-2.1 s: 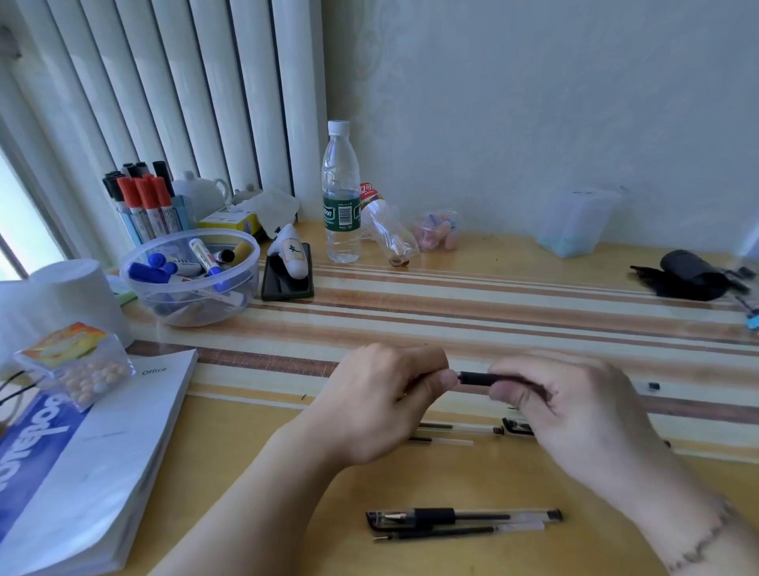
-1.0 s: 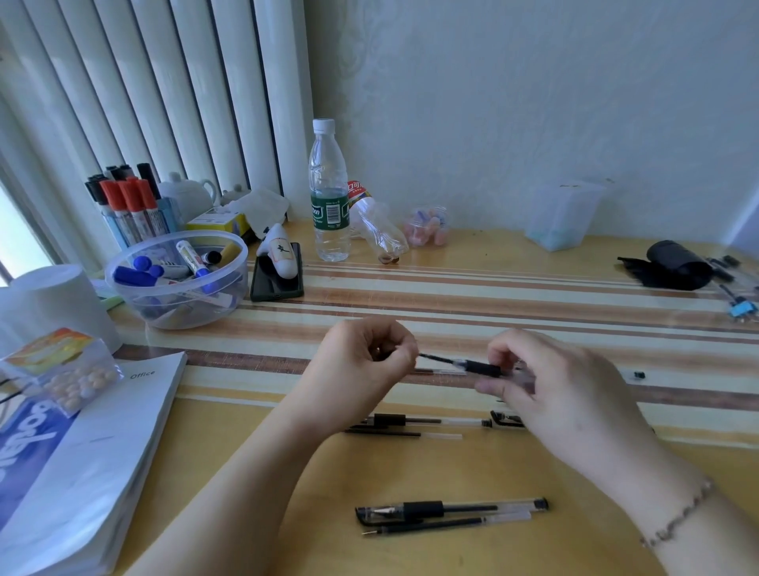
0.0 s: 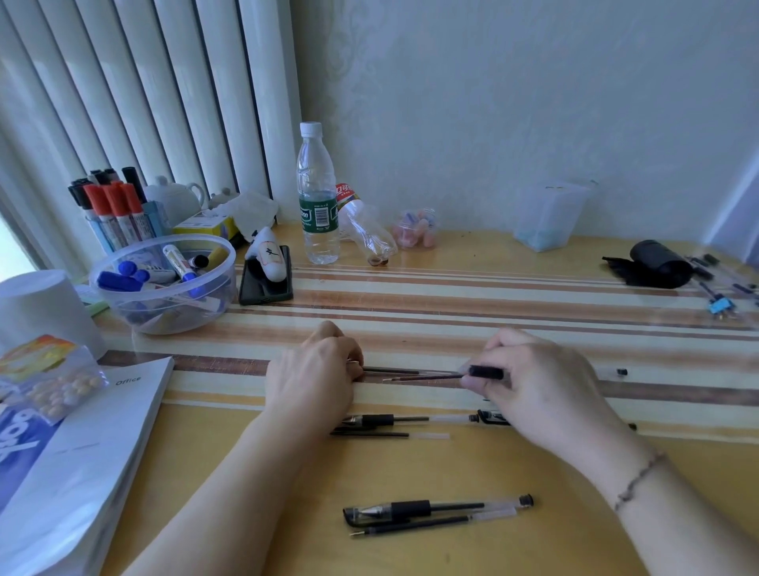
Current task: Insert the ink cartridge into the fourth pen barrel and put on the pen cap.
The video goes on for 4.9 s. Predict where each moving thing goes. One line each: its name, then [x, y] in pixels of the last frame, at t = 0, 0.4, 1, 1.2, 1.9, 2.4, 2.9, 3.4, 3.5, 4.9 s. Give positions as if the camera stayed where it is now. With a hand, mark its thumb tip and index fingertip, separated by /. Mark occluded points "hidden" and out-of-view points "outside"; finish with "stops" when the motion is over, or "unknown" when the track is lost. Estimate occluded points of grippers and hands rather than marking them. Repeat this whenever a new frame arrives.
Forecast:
clear pen barrel with black grip: [492, 373] [502, 340] [512, 351] [524, 347] [472, 376] [471, 366] [466, 372] [469, 379] [457, 375] [471, 368]
thin black ink cartridge: [395, 371] [407, 341] [423, 349] [424, 342] [439, 365] hidden hidden hidden hidden hidden
clear pen cap with black clip: hidden hidden [356, 347] [353, 345] [383, 361] [382, 359] [385, 365] [378, 361] [377, 361] [410, 377]
left hand: [357, 350]/[360, 355] [352, 331]/[363, 339] [362, 336]/[375, 349] [362, 337]/[376, 349] [432, 358]/[436, 344] [435, 364]/[436, 354] [435, 370]/[436, 360] [426, 368]/[427, 355] [425, 366]/[424, 356] [425, 376]/[450, 336]
right hand: [459, 376]/[459, 374] [473, 329]/[470, 324] [482, 347]/[467, 343] [495, 342]/[479, 338] [444, 385]/[443, 366] [450, 378]/[443, 360] [450, 376]/[458, 394] [448, 390]/[470, 380] [460, 372]/[467, 389] [477, 375]/[468, 367]

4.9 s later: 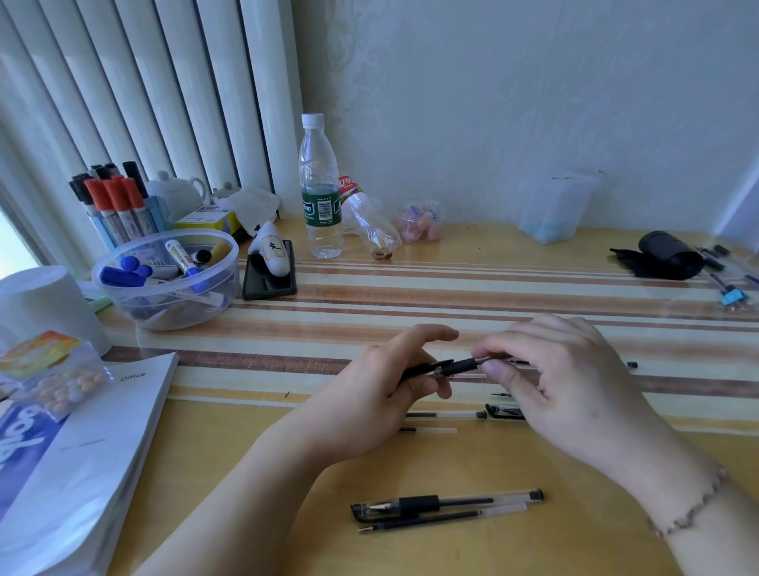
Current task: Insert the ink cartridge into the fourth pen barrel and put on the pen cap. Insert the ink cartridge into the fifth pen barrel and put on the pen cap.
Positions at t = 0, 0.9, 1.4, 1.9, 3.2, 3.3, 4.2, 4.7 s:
clear pen barrel with black grip: [480, 362] [391, 359] stops
clear pen barrel with black grip: hidden [564, 355] [469, 359] [461, 367] [610, 331] [613, 322] [541, 323] [594, 341]
thin black ink cartridge: hidden hidden hidden hidden [428, 304] [429, 314] [552, 376] [552, 376]
thin black ink cartridge: hidden [545, 365] hidden hidden [545, 309] [543, 308] [485, 319] [552, 340]
clear pen cap with black clip: [419, 372] [354, 363] [327, 359] stops
clear pen cap with black clip: hidden [518, 351] [472, 360] [405, 373] hidden hidden hidden hidden
left hand: [433, 370]/[458, 329] [341, 357]/[369, 341] [459, 371]/[461, 354] [449, 368]/[433, 378] [368, 301]/[368, 340] [379, 309]/[379, 344] [426, 332]/[425, 364] [422, 333]/[424, 353]
right hand: [486, 369]/[477, 361] [568, 357]/[559, 353] [471, 364]/[461, 368] [462, 362]/[463, 384] [586, 340]/[588, 332] [592, 334]/[595, 327] [531, 333]/[522, 333] [601, 349]/[584, 347]

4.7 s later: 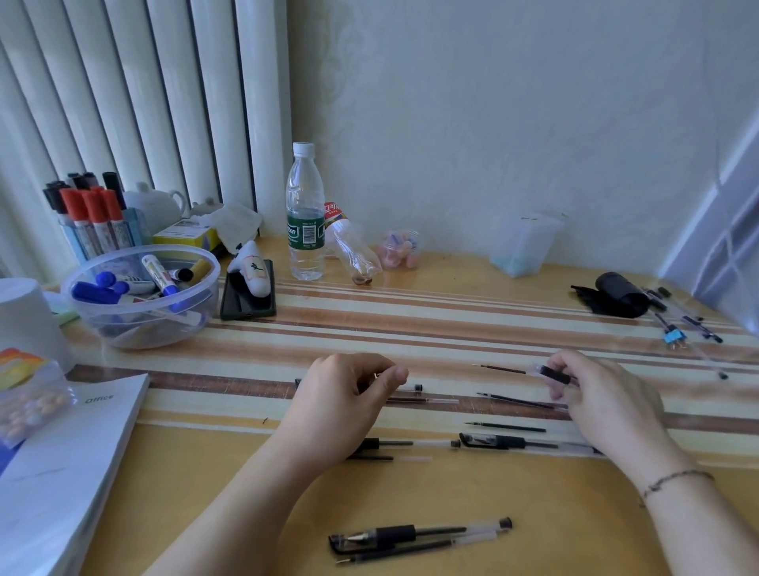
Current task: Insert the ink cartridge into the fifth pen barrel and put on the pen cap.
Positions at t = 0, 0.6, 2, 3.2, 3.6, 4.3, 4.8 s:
clear pen barrel with black grip: [557, 376] [532, 383] [545, 373] [465, 415] [453, 411] [464, 403] [461, 411]
thin black ink cartridge: [519, 372] [466, 378] [446, 373] hidden hidden hidden hidden
clear pen cap with black clip: hidden [377, 388] hidden [391, 405] [384, 401] [384, 395] [405, 407]
left hand: [403, 364]/[404, 383] [422, 379]/[430, 378] [408, 376]/[400, 409] [435, 414]/[442, 379] [433, 413]/[417, 413] [431, 411]/[423, 393] [444, 418]/[451, 379]
right hand: [562, 382]/[548, 379] [513, 390]/[501, 380] [519, 366]/[496, 368] [447, 431]/[464, 426] [456, 421]/[466, 431] [471, 407]/[470, 405] [455, 413]/[452, 408]

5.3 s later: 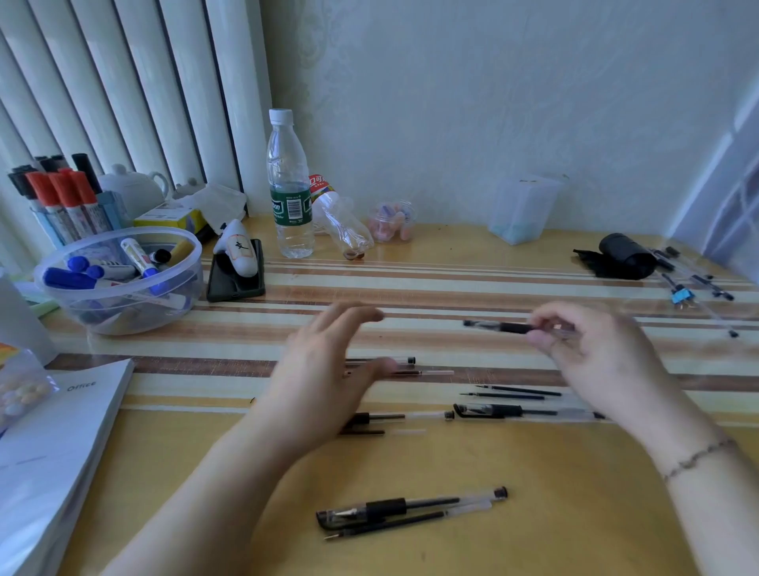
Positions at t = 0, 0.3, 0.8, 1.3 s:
clear pen barrel with black grip: [534, 330] [528, 364] [532, 365] [525, 364]
clear pen cap with black clip: [480, 324] [485, 353] stops
left hand: [402, 359]/[388, 312] [360, 371]/[354, 341] [339, 360]/[349, 348] [348, 358]/[355, 345]
right hand: [524, 332]/[523, 328] [522, 361]/[526, 359] [515, 381]/[518, 371] [514, 368]/[514, 361]

